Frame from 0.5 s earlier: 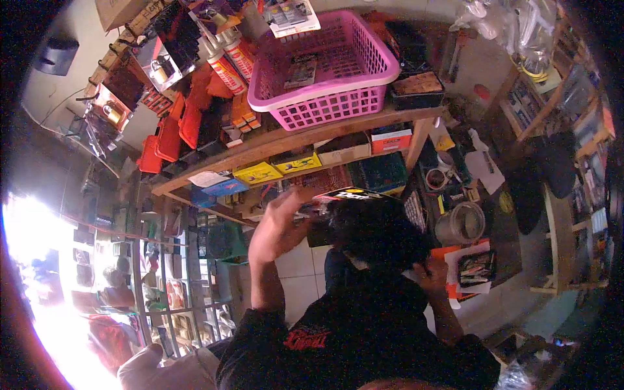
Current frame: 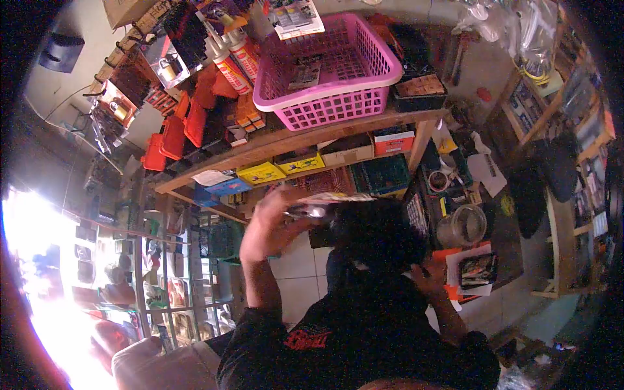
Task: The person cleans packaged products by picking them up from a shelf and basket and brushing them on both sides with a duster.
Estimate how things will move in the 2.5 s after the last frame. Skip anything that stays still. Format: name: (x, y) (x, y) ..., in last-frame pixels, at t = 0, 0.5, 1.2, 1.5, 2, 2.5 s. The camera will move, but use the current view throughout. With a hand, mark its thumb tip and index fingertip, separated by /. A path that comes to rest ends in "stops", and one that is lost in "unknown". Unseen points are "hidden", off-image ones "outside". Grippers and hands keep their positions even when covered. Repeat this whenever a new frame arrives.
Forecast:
Dextone epoxy blister pack: (327, 201) (326, 207) (332, 195) (334, 192) (310, 192) (329, 202)
black feather duster: (375, 234) (369, 240) (367, 233) (369, 230) (428, 217) (379, 230)
left hand: (312, 225)/(302, 194) (310, 222)/(311, 199) (307, 220)/(313, 192) (313, 226)/(317, 191) (306, 212)/(292, 185) (317, 228)/(321, 198)
right hand: (413, 267)/(421, 265) (417, 268)/(425, 268) (415, 259)/(419, 257) (415, 257)/(424, 261) (433, 259)/(440, 262) (419, 256)/(424, 254)

